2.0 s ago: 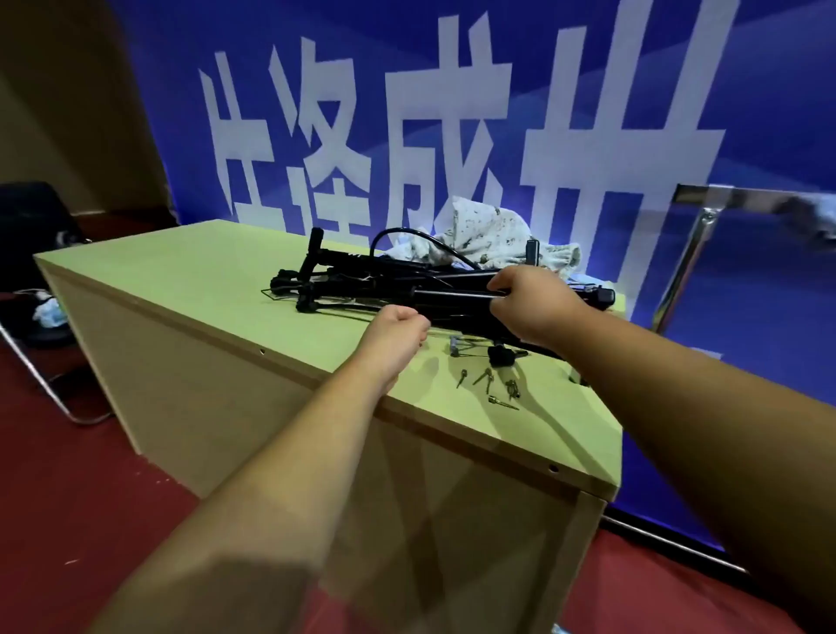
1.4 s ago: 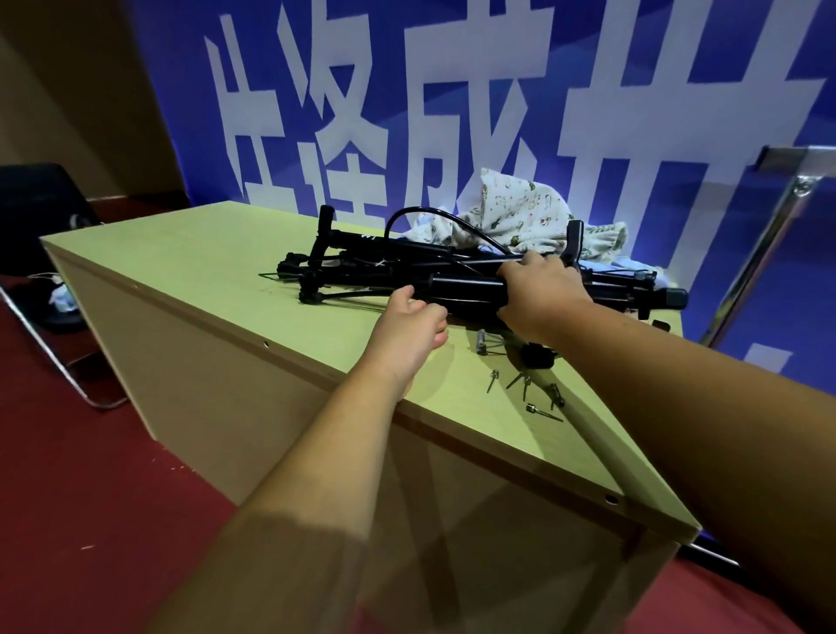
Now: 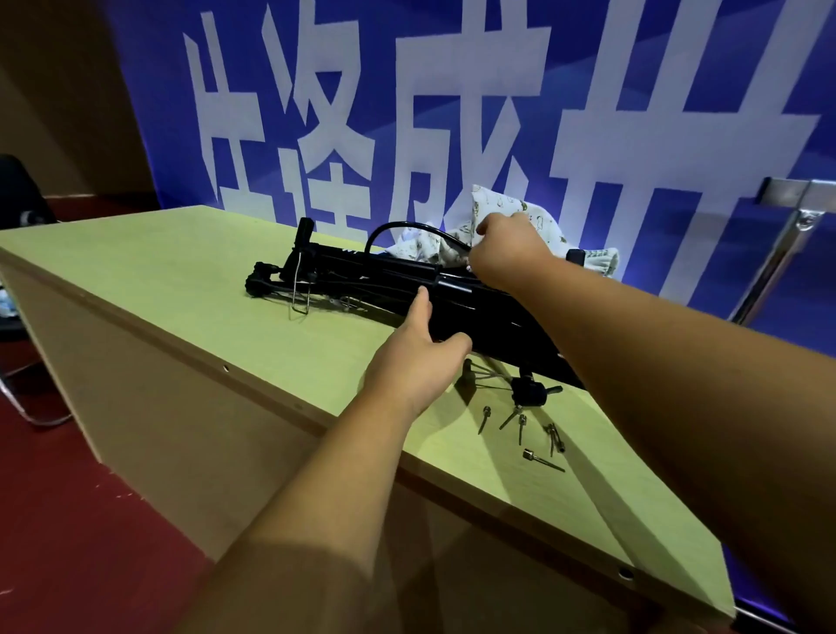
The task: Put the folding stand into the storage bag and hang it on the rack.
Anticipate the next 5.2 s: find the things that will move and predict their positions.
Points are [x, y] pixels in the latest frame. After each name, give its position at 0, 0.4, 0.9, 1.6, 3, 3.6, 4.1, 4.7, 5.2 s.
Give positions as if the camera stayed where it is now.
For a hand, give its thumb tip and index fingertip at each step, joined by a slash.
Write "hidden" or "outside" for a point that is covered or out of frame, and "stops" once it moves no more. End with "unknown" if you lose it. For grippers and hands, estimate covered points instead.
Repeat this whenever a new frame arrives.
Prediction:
white patterned drawstring bag: [520, 222] [511, 218] [494, 185] [707, 17] outside outside outside outside outside
left hand: [468, 330]/[427, 277] [448, 322]/[421, 275] [451, 334]/[430, 274] [589, 311]/[482, 187] outside outside outside outside outside
right hand: [478, 250]/[484, 231] [463, 248]/[470, 247] [519, 186]/[517, 128] outside outside outside outside outside outside

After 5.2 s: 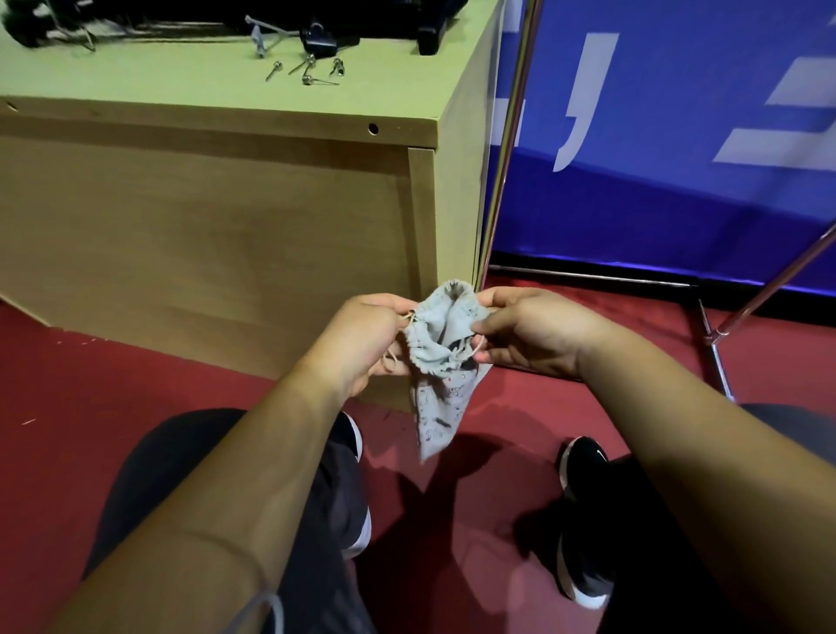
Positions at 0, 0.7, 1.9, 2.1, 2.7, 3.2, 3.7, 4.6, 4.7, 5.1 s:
white patterned drawstring bag: [445, 366] [429, 371] [429, 373] [427, 381] [330, 320] [257, 263] [297, 279] [414, 360] [440, 369] [503, 375]
small metal inflation needle: [317, 81] [317, 81] [317, 81] [317, 81] [317, 81] [317, 81] [315, 96] [449, 262] hidden hidden
left hand: [389, 338]/[427, 322] [388, 315]/[392, 322] [379, 332]/[368, 337] [394, 328]/[371, 337] [328, 183]/[321, 209] [298, 143]/[292, 176] [325, 156]/[319, 181] [430, 209]/[421, 243] [453, 224]/[440, 256] [483, 284]/[467, 299]
right hand: [472, 333]/[459, 317] [505, 342]/[492, 346] [492, 329]/[479, 332] [480, 340]/[472, 340] [380, 121]/[377, 147] [317, 73]/[347, 103] [348, 106]/[363, 109] [464, 279]/[470, 274] [469, 293]/[482, 285] [567, 312]/[559, 306]

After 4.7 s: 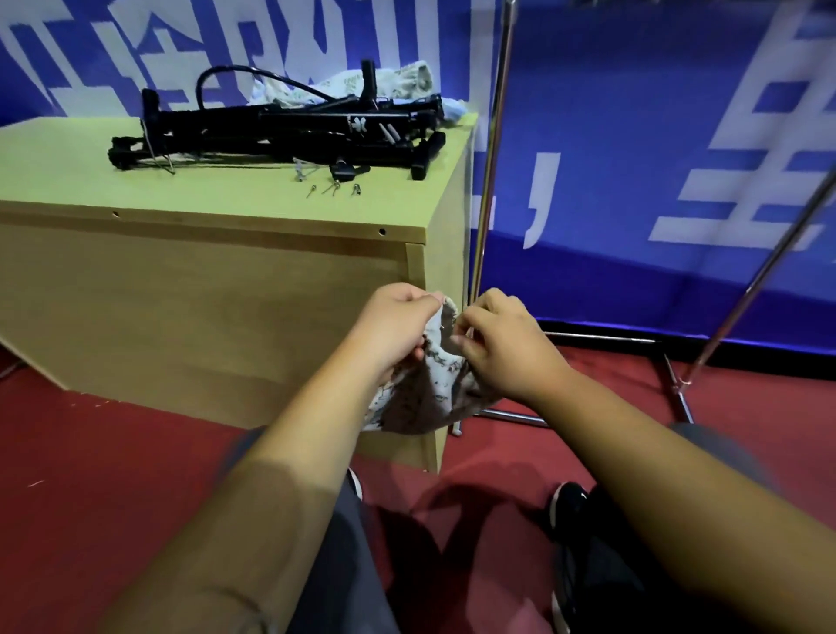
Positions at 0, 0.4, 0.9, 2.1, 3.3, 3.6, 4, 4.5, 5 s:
white patterned drawstring bag: [428, 386] [465, 409] [481, 429] [470, 469] stops
black hand pump with hose and folding wire stand: [290, 128] [290, 128] [290, 128] [290, 128] [288, 85] outside outside outside [582, 172]
left hand: [437, 292]/[429, 315] [463, 336]/[451, 348] [444, 393]/[439, 385] [367, 165]/[381, 174] [259, 100]/[259, 105] [262, 16]/outside outside outside [553, 165]/[558, 130]
right hand: [451, 341]/[460, 336] [530, 358]/[523, 352] [515, 367]/[493, 355] [416, 138]/[395, 147] [331, 100]/[336, 79] [349, 44]/[355, 28] outside [497, 9]/[506, 11] [567, 240]/[561, 238]

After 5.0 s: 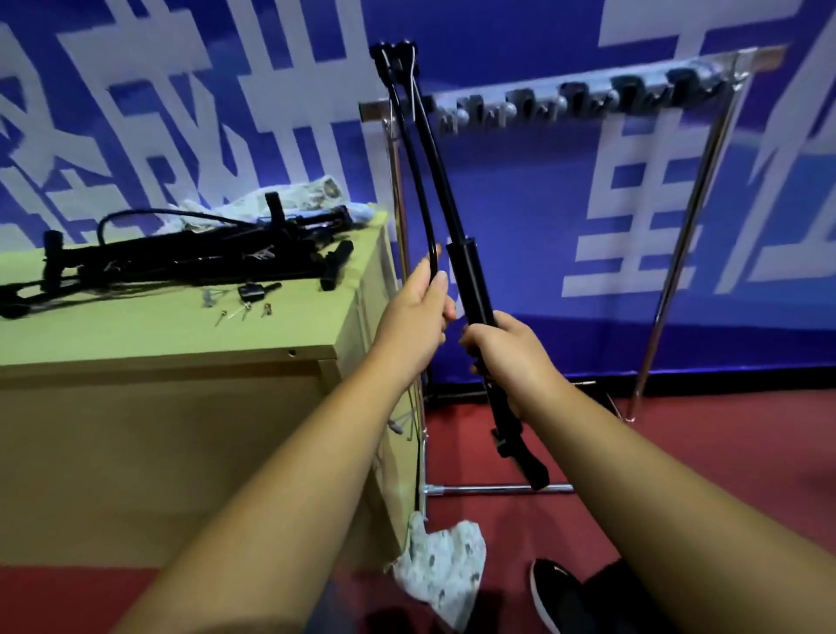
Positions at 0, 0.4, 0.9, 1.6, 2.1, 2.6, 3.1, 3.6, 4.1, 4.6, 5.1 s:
black hand pump with hose and folding wire stand: [468, 277] [476, 332] [464, 343] [457, 342] [473, 349] [477, 354] [475, 354] [479, 358] [479, 359] [478, 364] [489, 375]
left hand: [440, 276]/[439, 245] [451, 337]/[450, 308] [446, 343]/[440, 316] [443, 377]/[447, 350] [450, 417]/[452, 428] [467, 427]/[465, 443] [479, 450]/[479, 444] [482, 447]/[481, 438] [488, 445]/[483, 440] [497, 447]/[485, 445] [480, 454]/[470, 449]
right hand: [466, 340]/[463, 337] [478, 385]/[477, 385] [468, 387]/[466, 381] [457, 375]/[454, 371] [466, 334]/[463, 356] [469, 329]/[465, 350] [468, 334]/[463, 357] [481, 327]/[467, 353] [478, 328]/[465, 356] [463, 353]/[468, 358] [472, 372]/[483, 383]

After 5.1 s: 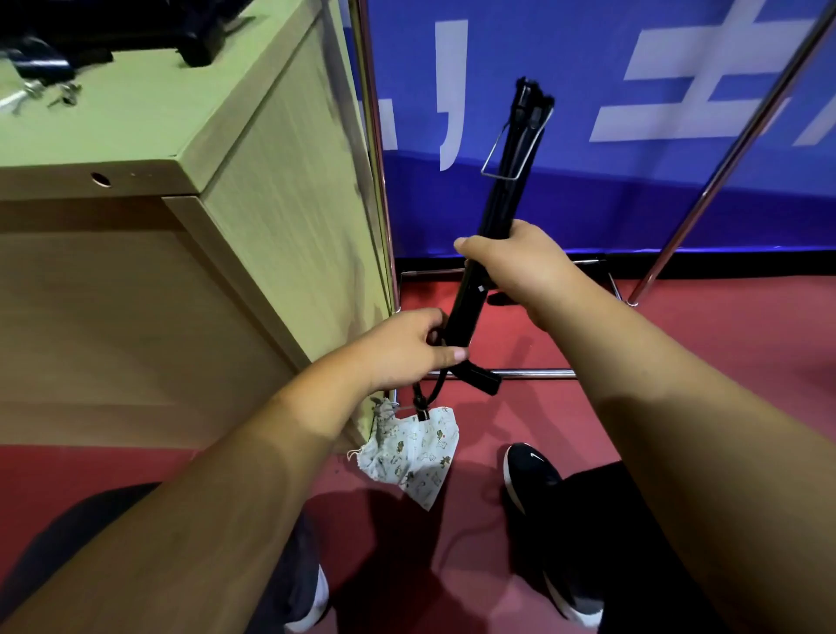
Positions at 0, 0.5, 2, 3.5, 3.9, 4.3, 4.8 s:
white patterned drawstring bag: [409, 452] [409, 452] [414, 455] [376, 388] [393, 368] [401, 344] [410, 341]
black hand pump with hose and folding wire stand: [489, 242] [522, 308] [539, 373] [444, 352] [454, 350] [482, 364] [519, 387]
left hand: [462, 352]/[450, 346] [451, 388]/[438, 373] [384, 452]/[379, 463] [364, 331]/[367, 324] [374, 302]/[380, 301] [354, 292]/[357, 277] [362, 298]/[379, 284]
right hand: [461, 237]/[476, 255] [476, 321]/[447, 296] [473, 393]/[473, 389] [375, 280]/[402, 299] [420, 302]/[425, 298] [443, 331]/[459, 326] [482, 367]/[494, 362]

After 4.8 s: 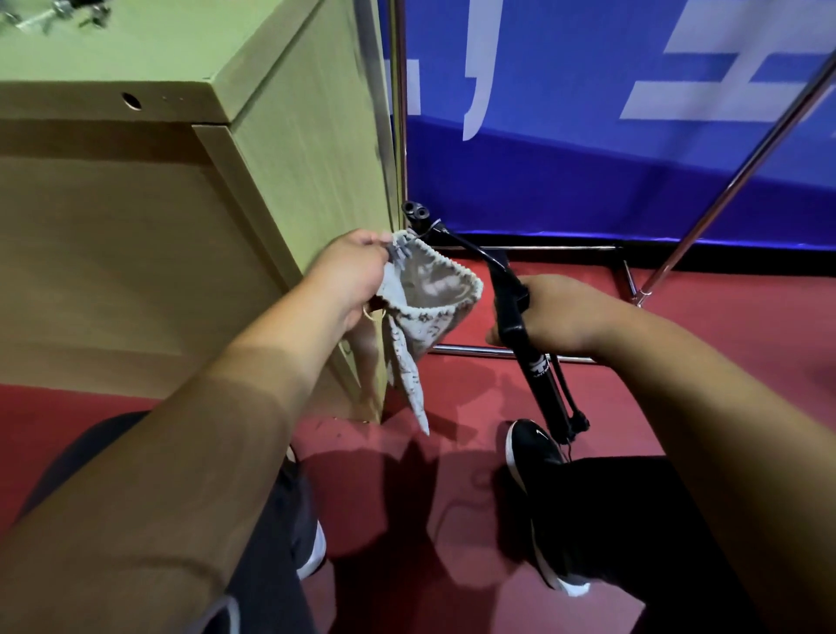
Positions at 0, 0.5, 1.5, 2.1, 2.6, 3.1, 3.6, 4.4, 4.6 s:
white patterned drawstring bag: [425, 303] [406, 326] [395, 343] [397, 327] [414, 339] [415, 313] [412, 326] [404, 342] [404, 332]
black hand pump with hose and folding wire stand: [530, 356] [552, 375] [533, 388] [553, 385] [530, 370] [544, 354] [539, 353] [523, 375] [532, 371]
left hand: [379, 258]/[397, 245] [399, 220]/[409, 231] [392, 258]/[400, 254] [398, 249]/[404, 252] [433, 263]/[433, 263] [404, 271]/[413, 255] [380, 300]/[429, 262] [396, 292]/[433, 260] [415, 310]/[454, 281]
right hand: [494, 334]/[507, 329] [506, 362]/[510, 353] [512, 403]/[504, 385] [511, 380]/[522, 378] [456, 342]/[478, 313] [480, 289]/[486, 286] [490, 274]/[492, 288] [440, 346]/[443, 335] [444, 331]/[449, 321]

